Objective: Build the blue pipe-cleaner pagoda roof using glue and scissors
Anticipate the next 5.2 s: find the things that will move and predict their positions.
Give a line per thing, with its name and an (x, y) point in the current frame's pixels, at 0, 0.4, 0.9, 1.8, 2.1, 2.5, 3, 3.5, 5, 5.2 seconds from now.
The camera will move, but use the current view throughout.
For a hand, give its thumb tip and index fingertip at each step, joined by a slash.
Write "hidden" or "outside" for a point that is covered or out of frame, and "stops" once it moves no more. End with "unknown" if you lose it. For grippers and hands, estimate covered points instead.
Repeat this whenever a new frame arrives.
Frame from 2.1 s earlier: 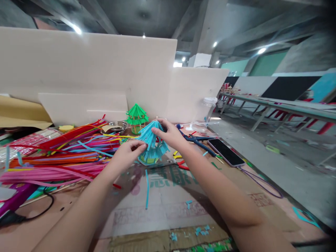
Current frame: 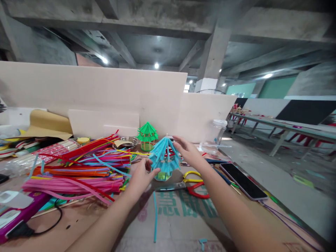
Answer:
left hand: (158, 169)/(152, 165) (158, 168)/(156, 169) (164, 174)/(164, 173) (161, 170)/(160, 163) (150, 163)/(151, 160) (159, 161)/(157, 169) (165, 168)/(156, 168) (163, 166)/(156, 167) (161, 169)/(159, 171) (154, 162)/(153, 167)
right hand: (174, 143)/(171, 138) (176, 142)/(172, 134) (177, 141)/(174, 130) (175, 147)/(170, 139) (171, 148)/(166, 141) (168, 147)/(164, 144) (163, 155)/(164, 141) (163, 155)/(164, 141) (159, 155)/(162, 144) (163, 153)/(165, 143)

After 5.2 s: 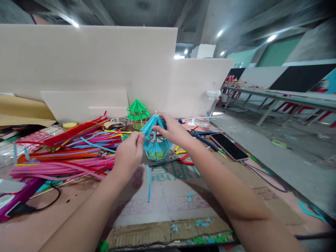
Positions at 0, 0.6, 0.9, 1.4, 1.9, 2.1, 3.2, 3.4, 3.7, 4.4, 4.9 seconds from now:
left hand: (143, 137)/(143, 142) (137, 134)/(134, 139) (140, 138)/(138, 141) (149, 145)/(144, 155) (136, 139)/(135, 144) (138, 134)/(138, 139) (147, 141)/(146, 139) (149, 142)/(146, 136) (146, 140)/(144, 135) (144, 138)/(143, 137) (147, 140)/(145, 140)

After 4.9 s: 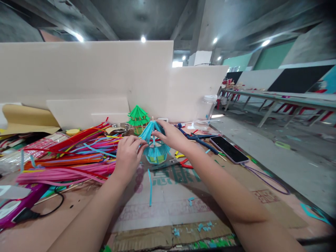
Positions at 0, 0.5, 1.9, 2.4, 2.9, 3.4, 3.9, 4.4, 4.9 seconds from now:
left hand: (147, 145)/(146, 144) (134, 137)/(134, 142) (146, 140)/(142, 151) (152, 144)/(149, 150) (147, 142)/(145, 152) (143, 139)/(143, 146) (144, 140)/(144, 144) (143, 142)/(144, 143) (142, 139)/(139, 145)
right hand: (152, 132)/(153, 121) (152, 132)/(153, 122) (152, 133)/(150, 123) (154, 125)/(151, 125) (154, 125)/(150, 126) stops

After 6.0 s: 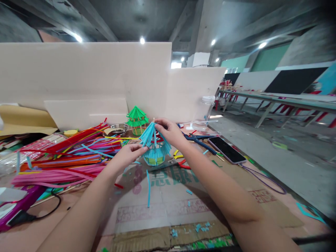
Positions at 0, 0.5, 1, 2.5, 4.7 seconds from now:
left hand: (150, 147)/(147, 153) (151, 145)/(143, 153) (152, 147)/(146, 151) (143, 144)/(142, 143) (147, 120)/(150, 119)
right hand: (155, 125)/(152, 122) (155, 126)/(151, 122) (155, 125)/(152, 122) (158, 124)/(155, 118) (183, 154)/(178, 155)

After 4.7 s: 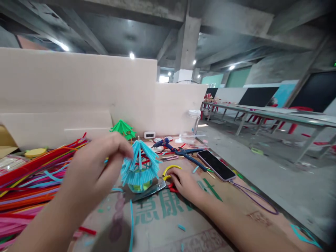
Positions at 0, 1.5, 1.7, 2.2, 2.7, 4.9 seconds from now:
blue pipe-cleaner pagoda: (140, 167) (140, 167) (140, 167) (141, 165) (134, 160) (132, 164)
left hand: (126, 145)/(131, 142) (134, 137)/(134, 143) (136, 139)/(134, 141) (141, 141)/(140, 133) (133, 135)/(131, 136) (133, 137)/(134, 133)
right hand: (172, 175)/(167, 176) (171, 177)/(166, 178) (171, 177)/(166, 178) (171, 176)/(166, 177) (172, 176)/(167, 176) (157, 159)/(153, 156)

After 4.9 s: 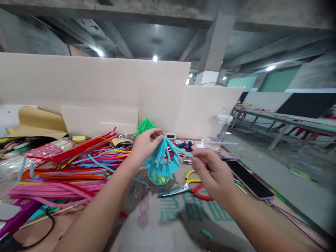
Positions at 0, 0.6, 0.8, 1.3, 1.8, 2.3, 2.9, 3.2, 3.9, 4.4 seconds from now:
left hand: (164, 136)/(164, 132) (169, 145)/(167, 148) (170, 145)/(167, 148) (168, 146)/(164, 149) (164, 134)/(162, 131) (168, 140)/(165, 138) (171, 140)/(168, 141) stops
right hand: (191, 160)/(186, 157) (186, 162)/(182, 164) (187, 161)/(183, 163) (188, 153)/(182, 156) (176, 165)/(177, 171) (175, 166)/(173, 166) (177, 165)/(180, 173) (176, 171)/(180, 177) stops

